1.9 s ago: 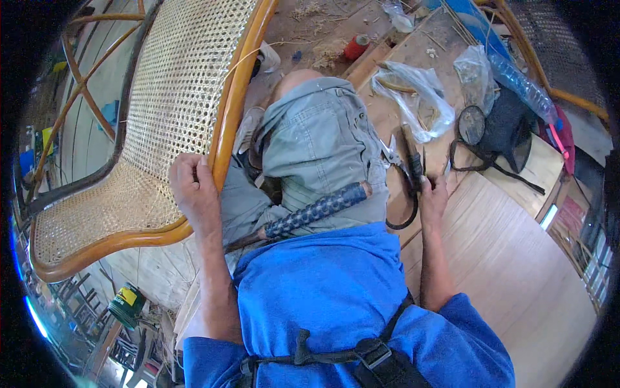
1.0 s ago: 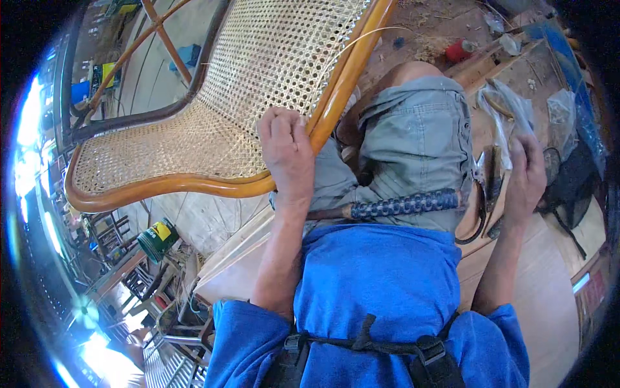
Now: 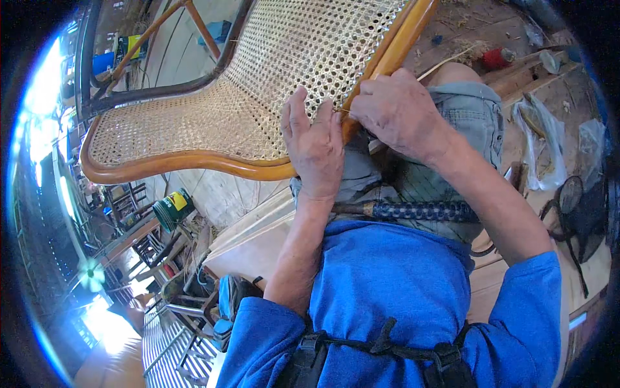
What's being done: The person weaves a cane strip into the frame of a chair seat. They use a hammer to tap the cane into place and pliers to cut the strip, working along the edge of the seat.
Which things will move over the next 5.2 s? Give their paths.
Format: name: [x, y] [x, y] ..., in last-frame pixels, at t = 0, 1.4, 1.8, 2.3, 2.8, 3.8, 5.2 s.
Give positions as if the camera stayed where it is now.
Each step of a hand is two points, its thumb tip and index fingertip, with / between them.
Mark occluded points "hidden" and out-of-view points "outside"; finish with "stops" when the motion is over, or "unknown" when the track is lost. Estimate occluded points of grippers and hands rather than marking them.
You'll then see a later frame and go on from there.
hammer with wrapped handle: [386, 210] [386, 210] [386, 210] [386, 210] [386, 210] [414, 169] [394, 217]
long thin cane strip: [421, 76] [427, 78] [427, 78] [439, 64] [390, 74] [373, 66] [373, 66]
left hand: [336, 118]/[329, 104] [335, 134]/[334, 123] [335, 136]/[333, 128] [335, 137]/[333, 128] [338, 124]/[333, 115] [306, 102]/[312, 92] [356, 145]/[337, 103]
right hand: [363, 115]/[368, 115] [368, 124]/[374, 122] [369, 124]/[374, 122] [384, 102]/[389, 100] [382, 172]/[382, 151] [412, 195]/[431, 182] [547, 167]/[548, 164]

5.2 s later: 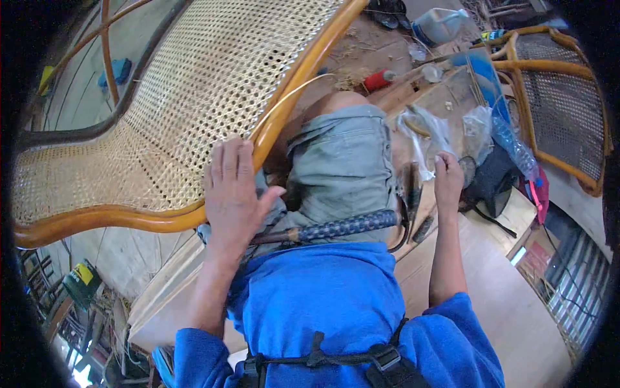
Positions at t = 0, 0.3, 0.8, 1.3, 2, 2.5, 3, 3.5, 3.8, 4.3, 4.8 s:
black-handled cutting pliers: [404, 209] [404, 209] [404, 209] [404, 209] [404, 209] [404, 209] [402, 203] [400, 198] [407, 204] [420, 214] [410, 200]
bunch of short cane pieces: hidden hidden [448, 167] [368, 163] [345, 172] [358, 164] [358, 175] hidden hidden hidden hidden
left hand: [262, 181]/[243, 141] [231, 186]/[210, 148] [245, 187]/[214, 151] [334, 125]/[381, 137] [332, 145]/[351, 148] [349, 156]/[358, 155] [353, 177]/[357, 169] [338, 166]/[341, 159] [349, 167]/[348, 164] [376, 152]/[375, 159] [404, 156]/[401, 157]
right hand: [437, 159]/[437, 156] [432, 163]/[432, 159] [445, 165]/[446, 163] [377, 168]/[369, 157] [357, 171]/[353, 158] [365, 165]/[365, 161] [390, 172]/[386, 164] [399, 205]/[407, 194] [397, 204]/[399, 198] [425, 196]/[422, 196] [417, 173]/[406, 181]

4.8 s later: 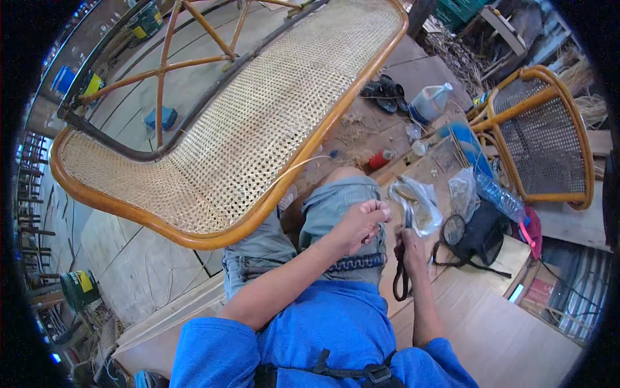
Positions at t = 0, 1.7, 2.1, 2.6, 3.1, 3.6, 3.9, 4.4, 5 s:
black-handled cutting pliers: [401, 254] [388, 265] hidden hidden hidden hidden hidden hidden hidden
long thin cane strip: [295, 166] [295, 166] [298, 171] [300, 158] [294, 151] [299, 154] [308, 156] hidden hidden
left hand: [388, 211]/[387, 213] [333, 192]/[330, 196] [288, 182]/[284, 180] [284, 183]/[286, 173] [280, 177]/[282, 173] [288, 177]/[287, 173] [297, 172]/[294, 170] [297, 175]/[301, 172] [306, 172]/[309, 167]
right hand: [405, 229]/[397, 239] [399, 219]/[396, 219] [338, 208]/[337, 205] [281, 192]/[276, 186] [281, 192]/[275, 186] [281, 193]/[274, 186] [277, 197]/[271, 189] [284, 197]/[277, 190] [287, 198]/[280, 190]

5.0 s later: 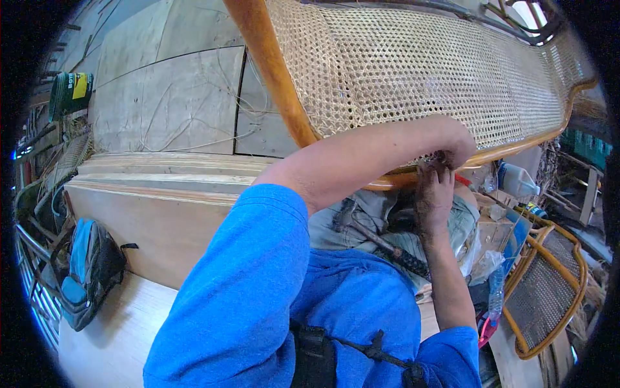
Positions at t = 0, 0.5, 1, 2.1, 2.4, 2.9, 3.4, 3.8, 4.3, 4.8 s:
hammer with wrapped handle: [397, 253] [397, 253] [397, 253] [397, 253] [410, 257] [427, 223] [431, 229] [391, 254] stops
bunch of short cane pieces: hidden hidden hidden hidden hidden hidden hidden [468, 129] [459, 172] hidden
left hand: [445, 164]/[446, 160] [452, 166]/[454, 166] [452, 161]/[455, 158] [438, 156]/[439, 151] [441, 161]/[439, 156] [442, 161]/[439, 155] [442, 160]/[439, 154] [487, 94]/[488, 130] [437, 114]/[482, 158] [460, 172]/[469, 165]
right hand: [422, 175]/[424, 163] [427, 179]/[427, 167] [431, 177]/[428, 164] [404, 226]/[410, 208] [405, 268]/[411, 252] [423, 226]/[426, 230] [422, 233]/[424, 239] [404, 241]/[410, 232] [465, 187]/[469, 181] [473, 191]/[472, 188]

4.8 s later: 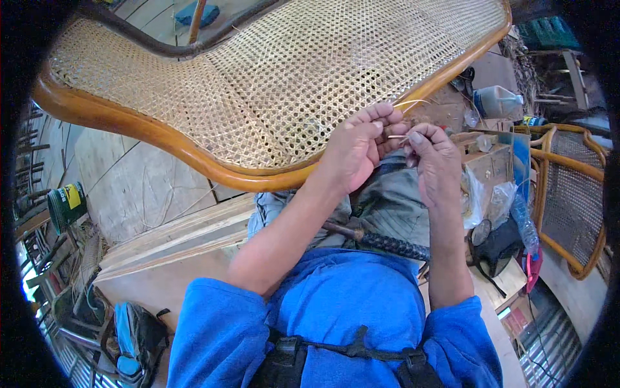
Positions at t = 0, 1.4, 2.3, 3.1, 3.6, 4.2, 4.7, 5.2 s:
long thin cane strip: [402, 103] [395, 115] [396, 96] [403, 98] [412, 107] [412, 108] [413, 105] [414, 103]
short bent cane piece: [398, 137] [383, 139] hidden hidden hidden hidden hidden hidden
left hand: [384, 122]/[394, 109] [379, 125]/[376, 119] [371, 117]/[370, 112] [378, 120]/[380, 116] [385, 120]/[391, 120] [389, 121]/[395, 119] [393, 124]/[400, 119] [392, 120]/[395, 112]
right hand: [415, 133]/[414, 131] [389, 145]/[388, 139] [368, 138]/[360, 128] [365, 141]/[360, 131] [373, 141]/[359, 127] [376, 142]/[364, 130] [377, 143]/[371, 135] [367, 136]/[367, 136]

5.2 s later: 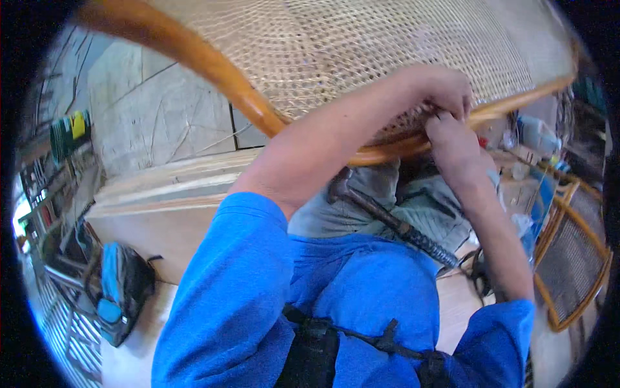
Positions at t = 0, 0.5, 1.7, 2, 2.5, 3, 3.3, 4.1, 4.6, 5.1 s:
hammer with wrapped handle: [404, 230] [402, 234] [450, 199] [450, 199] [468, 208] [453, 196] [447, 194] [442, 192] [453, 193] [442, 191]
left hand: [458, 124]/[461, 116] [447, 124]/[449, 118] [448, 121]/[443, 116] [449, 122]/[444, 114] [422, 129]/[406, 76] [376, 136]/[370, 127] [381, 137]/[371, 135] [377, 137]/[371, 135] [375, 129]/[371, 124] [374, 130]/[372, 125]
right hand: [434, 132]/[432, 130] [400, 237]/[406, 219] [437, 204]/[443, 194] [437, 207]/[444, 195] [451, 214]/[453, 211] [439, 197]/[443, 191] [433, 193]/[440, 190] [430, 192]/[440, 190] [438, 197]/[444, 187] [431, 196]/[439, 193]

